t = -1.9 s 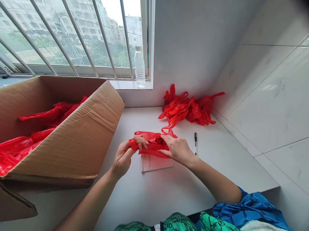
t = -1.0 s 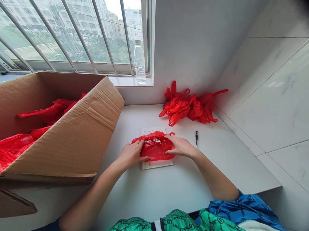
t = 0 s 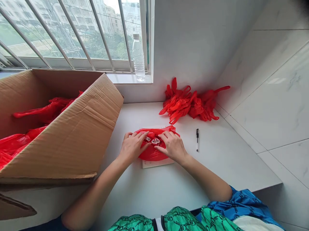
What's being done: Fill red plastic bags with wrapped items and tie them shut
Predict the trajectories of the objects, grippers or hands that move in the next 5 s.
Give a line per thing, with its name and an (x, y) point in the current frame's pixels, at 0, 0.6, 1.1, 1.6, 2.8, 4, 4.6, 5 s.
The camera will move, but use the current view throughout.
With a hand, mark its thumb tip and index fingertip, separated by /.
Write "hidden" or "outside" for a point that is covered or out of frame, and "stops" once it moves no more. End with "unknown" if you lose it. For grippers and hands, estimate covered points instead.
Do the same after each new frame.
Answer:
red plastic bag: (154, 146) (156, 146) (155, 146) (156, 146) (157, 146) (155, 143) (157, 140) (158, 141)
dark brown wrapped snack: (156, 141) (163, 132) (159, 138) (165, 134) (158, 139) hidden hidden hidden
left hand: (149, 142)/(150, 134) (149, 137)/(151, 135) (155, 140)/(154, 145) (150, 139)/(151, 142) (147, 147)/(149, 135) (142, 158)/(144, 154) (121, 101)/(121, 104) (160, 123)/(153, 107)
right hand: (157, 147)/(159, 138) (169, 131)/(168, 139) (165, 134)/(163, 139) (169, 131)/(167, 132) (165, 140)/(164, 138) (177, 130)/(178, 130) (180, 104)/(177, 98) (158, 115)/(150, 111)

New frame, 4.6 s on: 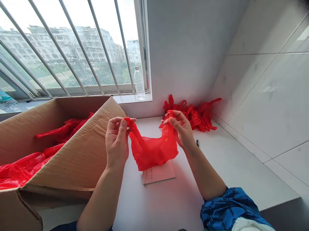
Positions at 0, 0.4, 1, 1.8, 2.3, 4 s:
red plastic bag: (154, 150) (155, 152) (155, 153) (154, 155) (156, 158) (158, 163)
left hand: (125, 120)/(124, 122) (157, 136)/(150, 122) (150, 129)/(154, 125) (139, 132)/(139, 130) (156, 152)/(156, 147) (152, 156)/(156, 155)
right hand: (171, 119)/(169, 114) (155, 129)/(149, 126) (162, 136)/(156, 134) (176, 164)/(175, 164) (161, 163)/(160, 138) (165, 156)/(164, 157)

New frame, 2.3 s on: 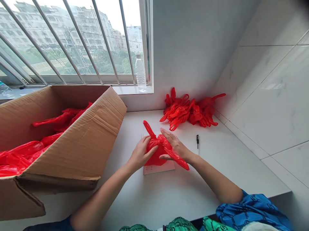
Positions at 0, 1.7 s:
left hand: (156, 146)/(157, 140) (153, 149)/(156, 148)
right hand: (161, 156)/(161, 131) (166, 149)/(165, 150)

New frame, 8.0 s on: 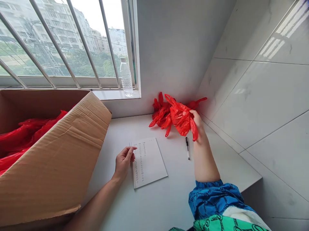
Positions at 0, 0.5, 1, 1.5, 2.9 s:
red plastic bag: (181, 118) (149, 148) (149, 152) (147, 152) (149, 149)
left hand: (134, 148)/(136, 150) (132, 149)/(132, 145) (142, 146)/(146, 141) (139, 142)/(138, 148) (132, 140)/(133, 141)
right hand: (189, 110)/(187, 113) (155, 137)/(155, 138) (152, 145)/(148, 142) (151, 142)/(153, 144) (161, 134)/(158, 130)

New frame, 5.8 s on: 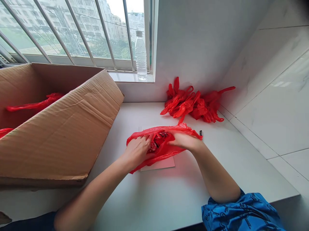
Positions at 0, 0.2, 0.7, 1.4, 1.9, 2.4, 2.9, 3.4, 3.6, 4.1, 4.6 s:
red plastic bag: (160, 146) (163, 145) (163, 145) (161, 145) (161, 144) (168, 144) (169, 137) (165, 141) (166, 140) (164, 144) (161, 132)
left hand: (153, 153)/(152, 141) (154, 147)/(157, 139) (153, 150)/(161, 146) (155, 143)/(155, 141) (137, 153)/(124, 155) (126, 135)/(121, 136) (133, 101)/(129, 90) (164, 123)/(161, 107) (155, 119)/(161, 110) (160, 120)/(163, 115) (143, 112)/(143, 112)
right hand: (169, 140)/(165, 138) (171, 139)/(171, 142) (172, 148)/(173, 143) (167, 135)/(164, 138) (193, 134)/(196, 130) (206, 109)/(208, 110) (179, 109)/(184, 78) (172, 104)/(164, 104) (172, 115)/(167, 119) (167, 122)/(161, 121) (203, 141)/(198, 142)

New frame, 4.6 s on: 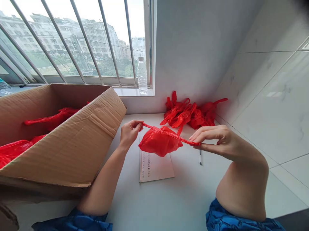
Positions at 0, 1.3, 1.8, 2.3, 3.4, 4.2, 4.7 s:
red plastic bag: (161, 141) (159, 146) (159, 147) (159, 153) hidden hidden hidden
left hand: (145, 124)/(145, 123) (160, 146)/(160, 137) (160, 147)/(160, 138) (158, 148)/(156, 145) unknown
right hand: (196, 149)/(193, 150) (159, 153)/(160, 136) (159, 153)/(159, 137) (163, 147)/(160, 145) (160, 150)/(164, 155) (161, 142)/(163, 148) (165, 135)/(166, 143)

